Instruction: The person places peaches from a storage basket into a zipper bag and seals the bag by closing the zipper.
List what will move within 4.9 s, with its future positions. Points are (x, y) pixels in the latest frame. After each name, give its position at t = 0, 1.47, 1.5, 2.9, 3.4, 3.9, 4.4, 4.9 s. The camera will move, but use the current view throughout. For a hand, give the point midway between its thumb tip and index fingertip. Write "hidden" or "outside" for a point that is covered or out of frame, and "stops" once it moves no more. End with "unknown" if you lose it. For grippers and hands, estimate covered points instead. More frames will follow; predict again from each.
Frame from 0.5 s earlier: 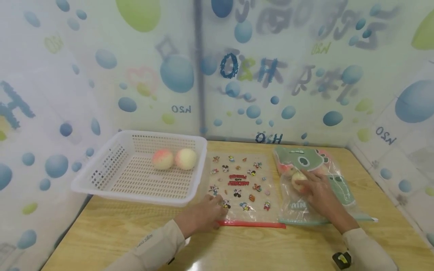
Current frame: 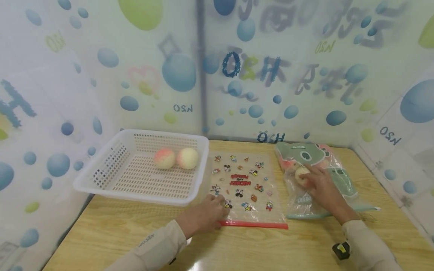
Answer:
left hand: (220, 224) (220, 209) (220, 208) (229, 194) (204, 170) (186, 159) (187, 157) (183, 163)
right hand: (299, 182) (259, 217) (259, 216) (270, 204) (267, 205) (265, 207) (264, 210) (264, 210)

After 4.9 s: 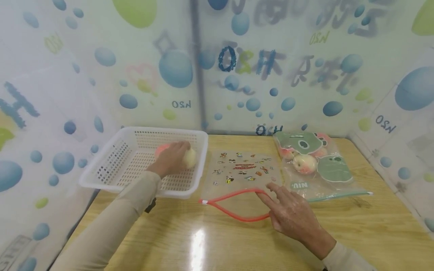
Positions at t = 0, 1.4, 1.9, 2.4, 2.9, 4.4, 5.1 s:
pale yellow peach: (188, 157) (185, 163) (184, 162) (187, 166) (197, 179) (242, 214) (249, 188)
left hand: (183, 158) (182, 163) (181, 163) (184, 169) (193, 181) (240, 219) (236, 214)

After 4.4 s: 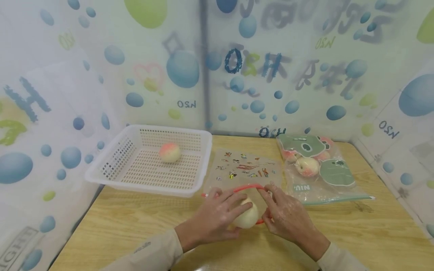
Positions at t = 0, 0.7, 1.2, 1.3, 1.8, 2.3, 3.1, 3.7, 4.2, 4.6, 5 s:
pale yellow peach: (245, 214) (253, 188) (246, 196) stops
pink-topped peach: (170, 153) (170, 153) (170, 153) (170, 153) (170, 153) (170, 153) (175, 153) (173, 153) (172, 157) (173, 159) (173, 161)
left hand: (243, 218) (240, 213) (229, 209) (226, 207) (203, 178) (190, 169) (177, 156) (169, 155) (166, 157) (168, 160) (169, 162)
right hand: (259, 201) (262, 197) (267, 188) (267, 187) (268, 186) (266, 188) stops

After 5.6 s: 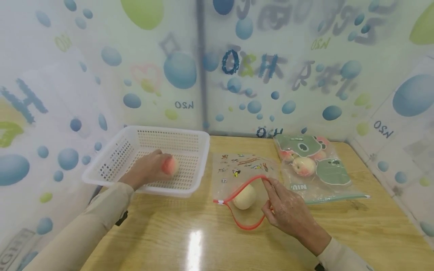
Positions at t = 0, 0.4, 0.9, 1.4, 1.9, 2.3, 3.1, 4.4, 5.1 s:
pink-topped peach: (170, 166) (174, 165) (179, 164) (190, 169) (209, 183) (227, 202) (241, 220) (244, 188) (234, 190)
left hand: (167, 168) (171, 166) (177, 167) (188, 172) (205, 188) (224, 208) (239, 224) (237, 213) (229, 218)
right hand: (262, 190) (262, 190) (261, 190) (261, 191) (261, 191) (261, 192) (259, 197) (258, 199) (262, 197)

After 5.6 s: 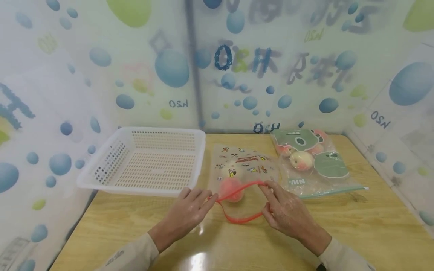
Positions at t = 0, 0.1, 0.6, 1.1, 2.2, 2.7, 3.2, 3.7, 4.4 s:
clear cartoon-print bag with red zipper: (244, 177) (244, 177) (244, 178) (246, 178) (243, 168) (249, 168) (254, 175) stops
pale yellow peach: (231, 172) (231, 172) (231, 172) (235, 171) (262, 165) (261, 165) hidden hidden hidden
pink-topped peach: (231, 189) (231, 189) (231, 189) (236, 189) (243, 163) (243, 165) stops
left hand: (208, 198) (206, 198) (203, 197) (204, 196) (193, 179) (199, 183) (212, 191) (221, 193) (218, 197)
right hand: (259, 195) (259, 196) (270, 201) (266, 211) (291, 188) (305, 180) (264, 201) (224, 193) (225, 198)

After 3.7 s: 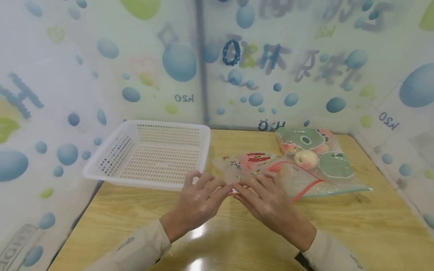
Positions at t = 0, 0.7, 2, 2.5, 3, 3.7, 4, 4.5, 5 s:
left hand: (227, 189) (224, 193) (216, 195) (215, 195) (211, 195) (209, 193) (207, 192) stops
right hand: (231, 190) (232, 195) (240, 196) (244, 196) (244, 195) (249, 196) (252, 196) (256, 198) (260, 197)

